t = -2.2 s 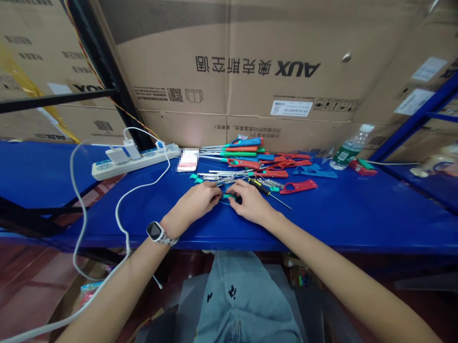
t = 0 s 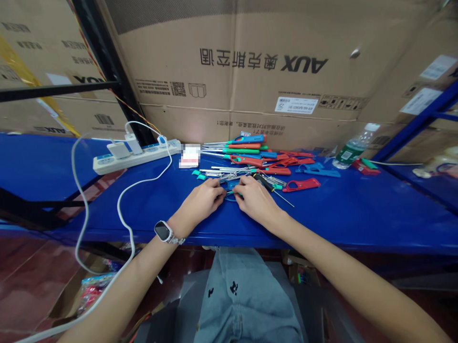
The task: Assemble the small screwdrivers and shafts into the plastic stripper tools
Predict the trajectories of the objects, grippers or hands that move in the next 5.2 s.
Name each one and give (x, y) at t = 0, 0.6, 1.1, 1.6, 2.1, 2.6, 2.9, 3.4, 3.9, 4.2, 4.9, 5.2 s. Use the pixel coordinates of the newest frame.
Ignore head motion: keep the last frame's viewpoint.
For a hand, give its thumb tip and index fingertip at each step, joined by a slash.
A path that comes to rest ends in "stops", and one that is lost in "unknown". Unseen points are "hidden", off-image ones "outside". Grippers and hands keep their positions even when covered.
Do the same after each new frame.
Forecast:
blue tool body with green trigger: (232, 196) (231, 196) (232, 194) (237, 194) (239, 196) (240, 196) (240, 196) (239, 195) (241, 194) (242, 194) stops
left hand: (224, 195)/(224, 198) (226, 193)/(224, 196) (228, 189)/(225, 193) (228, 189)/(227, 192) (232, 188)/(231, 192) (229, 193)/(234, 193) (233, 189)/(232, 192) (230, 193)/(231, 194) (235, 198)/(237, 200) (236, 197)/(238, 201) (235, 193)/(241, 194) (236, 193)/(237, 194)
right hand: (236, 193)/(234, 197) (235, 193)/(234, 197) (236, 194)/(233, 197) (238, 194)/(237, 193) (240, 195)/(239, 196) (240, 196)/(239, 197) (241, 197)/(239, 197) (240, 196)/(238, 193) (244, 194)/(244, 195) (243, 193)/(244, 195) (245, 196)/(245, 195) (246, 197)/(243, 183)

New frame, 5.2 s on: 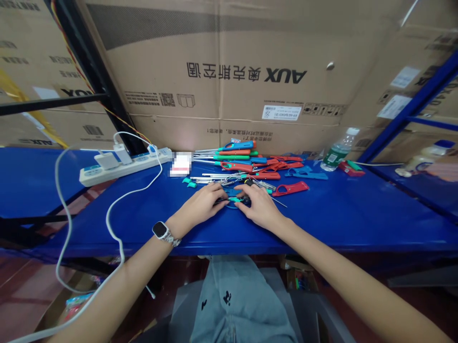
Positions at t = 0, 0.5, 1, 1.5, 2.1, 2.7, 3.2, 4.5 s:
left hand: (226, 200)/(228, 201) (222, 201)/(223, 205) (225, 202)/(229, 200) (219, 206)/(227, 202) (217, 207)/(226, 204) (217, 206)/(224, 204) (209, 211)/(209, 203) (206, 203)/(206, 205)
right hand: (237, 203)/(233, 190) (236, 203)/(232, 199) (236, 203)/(232, 201) (237, 203)/(237, 201) (236, 203)/(239, 204) (236, 203)/(239, 204) (237, 203)/(240, 204) (237, 203)/(233, 201)

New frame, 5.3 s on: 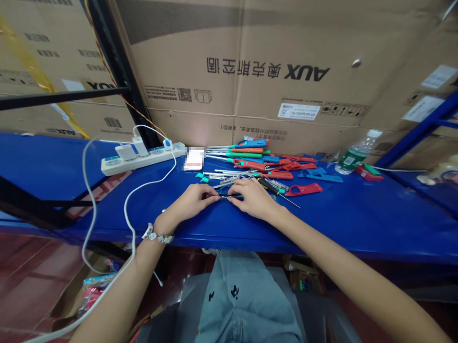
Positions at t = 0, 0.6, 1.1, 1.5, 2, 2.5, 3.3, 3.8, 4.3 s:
silver metal tube shaft: (192, 204) (202, 202) (191, 197) (191, 199) (192, 199) (194, 201) (198, 199) (202, 198) (203, 199)

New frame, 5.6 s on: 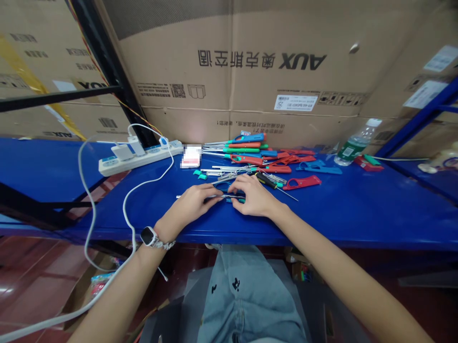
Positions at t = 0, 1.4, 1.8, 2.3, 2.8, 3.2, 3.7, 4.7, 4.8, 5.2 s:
left hand: (222, 198)/(225, 198) (221, 197)/(221, 200) (223, 197)/(224, 200) (223, 199)/(229, 197) (224, 200)/(228, 200) (221, 201)/(229, 199) (224, 201)/(232, 200) (219, 204)/(229, 203) (221, 204)/(231, 204) (226, 201)/(236, 202)

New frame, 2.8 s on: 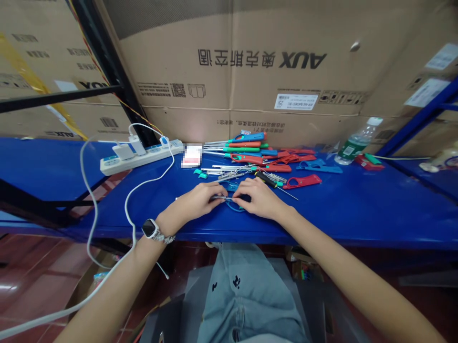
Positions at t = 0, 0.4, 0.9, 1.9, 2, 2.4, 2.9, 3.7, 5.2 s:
blue tool body with green trigger: (238, 202) (238, 202) (238, 203) (239, 203) (239, 203) (243, 201) (234, 200) (247, 196) (246, 195)
silver metal tube shaft: (202, 198) (207, 198) (203, 199) (202, 201) (202, 201) (208, 199) (207, 200) (212, 197) (206, 198)
left hand: (224, 199)/(228, 199) (221, 200)/(229, 198) (224, 200)/(232, 199) (219, 203)/(229, 202) (221, 203)/(231, 203) (226, 200)/(236, 201) (227, 201)/(231, 203) (231, 200)/(234, 192) (250, 203)/(247, 191)
right hand: (232, 200)/(234, 202) (231, 198)/(232, 201) (231, 200)/(232, 203) (231, 200)/(232, 203) (231, 200)/(232, 203) (236, 202)/(234, 201) (232, 203)/(234, 204) (251, 203)/(247, 193) (250, 192)/(248, 189)

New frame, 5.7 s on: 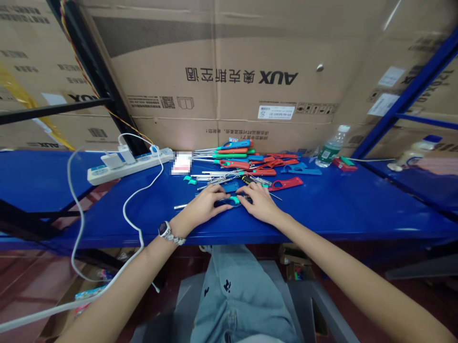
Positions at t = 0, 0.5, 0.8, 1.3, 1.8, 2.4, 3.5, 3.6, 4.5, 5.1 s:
blue plastic cover half: (231, 188) (231, 188) (231, 188) (231, 188) (233, 187) (247, 178) (234, 197) stops
left hand: (232, 206)/(233, 199) (227, 206)/(231, 201) (226, 206)/(229, 200) (224, 207)/(226, 196) (221, 202)/(221, 193) (229, 165)/(224, 175) (221, 174)/(217, 188) (221, 174)/(218, 189) (232, 207)/(229, 198) (236, 209)/(229, 200)
right hand: (238, 197)/(236, 194) (238, 197)/(234, 195) (237, 197)/(234, 196) (231, 189)/(226, 185) (229, 185)/(225, 185) (253, 181)/(250, 184) (238, 206)/(234, 197) (237, 206)/(234, 198) (238, 207)/(231, 199) (234, 195)/(232, 196)

